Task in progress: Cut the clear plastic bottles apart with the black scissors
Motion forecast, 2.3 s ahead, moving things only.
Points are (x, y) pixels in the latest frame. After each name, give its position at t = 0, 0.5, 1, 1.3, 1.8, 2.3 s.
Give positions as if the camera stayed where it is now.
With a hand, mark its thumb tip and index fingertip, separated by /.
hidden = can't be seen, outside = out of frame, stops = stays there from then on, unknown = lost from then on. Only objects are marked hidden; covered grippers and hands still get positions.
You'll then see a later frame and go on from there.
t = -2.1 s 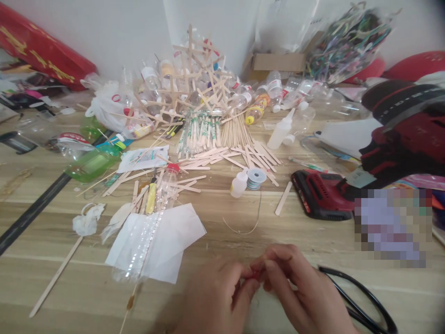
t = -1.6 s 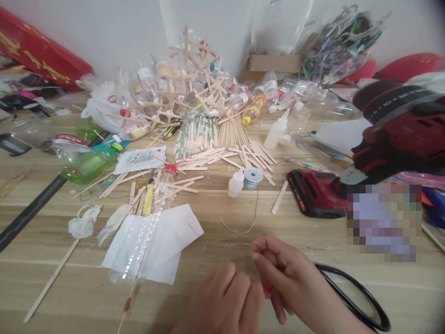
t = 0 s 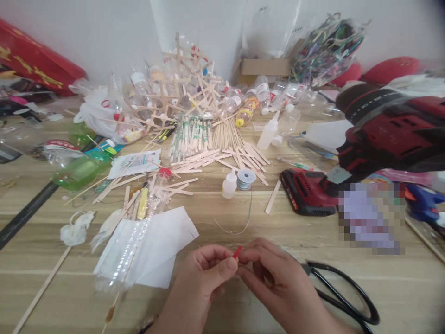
red plastic ring: (237, 252) (240, 264) (233, 254) (233, 252) (230, 253) (232, 250)
left hand: (240, 255)/(234, 265) (238, 268)/(239, 272) (228, 255)/(227, 266) (228, 252)/(225, 269) stops
right hand: (241, 264)/(234, 268) (252, 281)/(242, 295) (246, 272)/(235, 283) (243, 273)/(234, 282) (242, 275)/(235, 290) (245, 273)/(240, 294)

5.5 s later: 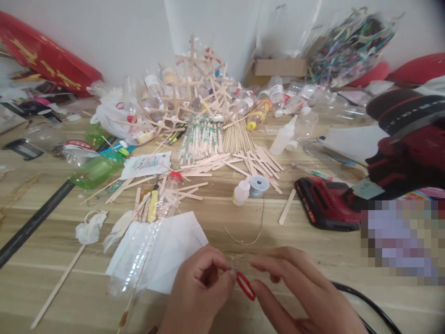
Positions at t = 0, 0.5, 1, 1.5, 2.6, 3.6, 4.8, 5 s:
red plastic ring: (245, 286) (245, 295) (247, 297) (248, 316) (250, 307) (237, 299) (249, 298) (250, 300)
short piece of thin grey string: (235, 268) (242, 277) hidden hidden hidden hidden (242, 282) (243, 283)
left hand: (228, 271)/(228, 282) (230, 280)/(239, 299) (234, 284)/(241, 294) (237, 304)/(235, 309) (241, 301)/(239, 305) (240, 283)/(235, 290) (236, 284)/(233, 291) (236, 285)/(235, 292)
right hand: (250, 278)/(241, 266) (253, 277)/(244, 294) (258, 277)/(252, 291) (263, 305)/(239, 301) (256, 286)/(245, 292) (252, 281)/(244, 290) (255, 280)/(247, 285) (255, 282)/(248, 290)

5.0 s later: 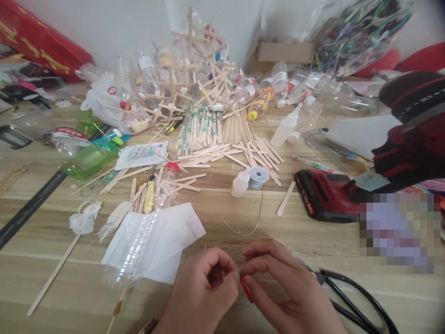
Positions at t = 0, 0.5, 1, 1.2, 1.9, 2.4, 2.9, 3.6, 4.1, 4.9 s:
red plastic ring: (247, 289) (248, 295) (245, 296) (244, 291) (243, 303) (237, 295) (244, 301) (249, 291) (243, 276) (239, 256)
left hand: (233, 274)/(232, 281) (238, 285)/(237, 289) (235, 280)/(238, 293) (237, 280)/(237, 290) (240, 276)/(233, 284) (241, 278)/(233, 286) (242, 286)/(236, 294) (233, 278)/(230, 285) (236, 275)/(233, 282) (241, 275)/(237, 283)
right hand: (252, 272)/(245, 279) (254, 275)/(247, 283) (257, 277)/(249, 288) (256, 273)/(248, 284) (257, 274)/(246, 282) (253, 275)/(241, 277) (258, 272)/(249, 285) (256, 270)/(249, 273) (248, 273)/(244, 279) (247, 274)/(241, 277)

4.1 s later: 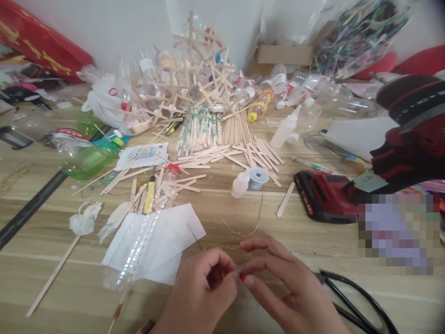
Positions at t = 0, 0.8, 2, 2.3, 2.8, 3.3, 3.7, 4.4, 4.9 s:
red plastic ring: (243, 276) (240, 257) (245, 260) (246, 261) (243, 262) (243, 261) (244, 260) (247, 283) (242, 272)
short piece of thin grey string: (241, 275) (249, 274) (246, 284) (246, 285) (246, 285) (243, 272) (246, 274) (242, 271) hidden
left hand: (236, 276)/(233, 282) (242, 275)/(237, 284) (229, 277)/(241, 288) (227, 277)/(240, 286) (230, 281)/(240, 292) (240, 271)/(236, 279) (243, 278)/(239, 283) (236, 272)/(237, 279) (230, 268)/(239, 268)
right hand: (249, 274)/(244, 279) (247, 274)/(241, 277) (261, 277)/(255, 292) (257, 277)/(252, 290) (259, 274)/(251, 284) (257, 269)/(246, 277) (260, 271)/(250, 282) (262, 276)/(262, 298) (265, 286)/(251, 290)

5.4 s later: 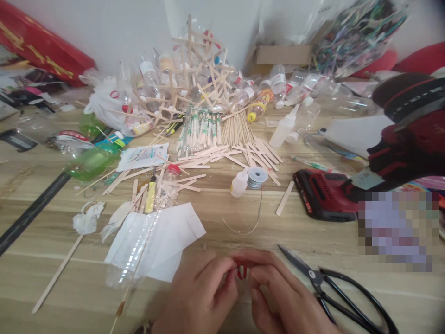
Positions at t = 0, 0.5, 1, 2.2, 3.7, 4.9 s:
red plastic ring: (242, 272) (242, 266) (241, 269) (253, 294) (237, 267) (247, 280)
left hand: (224, 267)/(234, 274) (225, 264)/(233, 273) (229, 264)/(233, 276) (239, 280)/(245, 290) (225, 269)/(231, 279) (229, 274)/(239, 270)
right hand: (260, 287)/(244, 289) (262, 287)/(248, 292) (265, 282)/(258, 293) (257, 272)/(250, 287) (248, 283)/(240, 286) (248, 267)/(245, 281)

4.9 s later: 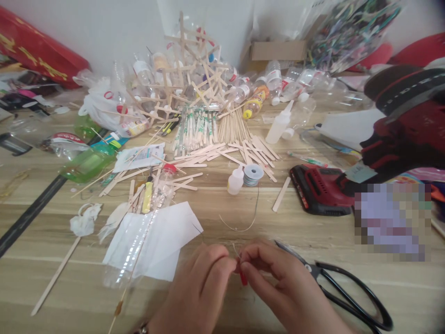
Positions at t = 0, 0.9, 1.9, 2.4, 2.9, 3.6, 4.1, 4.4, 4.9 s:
red plastic ring: (243, 276) (240, 269) (240, 270) (243, 280) (242, 280) (245, 269) (244, 264) (241, 258) (242, 259)
short piece of thin grey string: (236, 254) (240, 277) (240, 275) (238, 267) (241, 263) (243, 261) (239, 268) stops
left hand: (225, 271)/(235, 267) (229, 279)/(241, 290) (231, 270)/(233, 279) (226, 265)/(232, 280) (229, 267)/(236, 280) (224, 264)/(230, 283) (230, 268)/(237, 277) (228, 267)/(238, 270) (229, 269)/(235, 274)
right hand: (245, 263)/(242, 277) (251, 274)/(245, 286) (247, 274)/(245, 287) (244, 268)/(241, 282) (242, 264)/(239, 269) (265, 255)/(263, 269) (258, 259)/(255, 273) (258, 274)/(255, 289) (258, 284)/(243, 296)

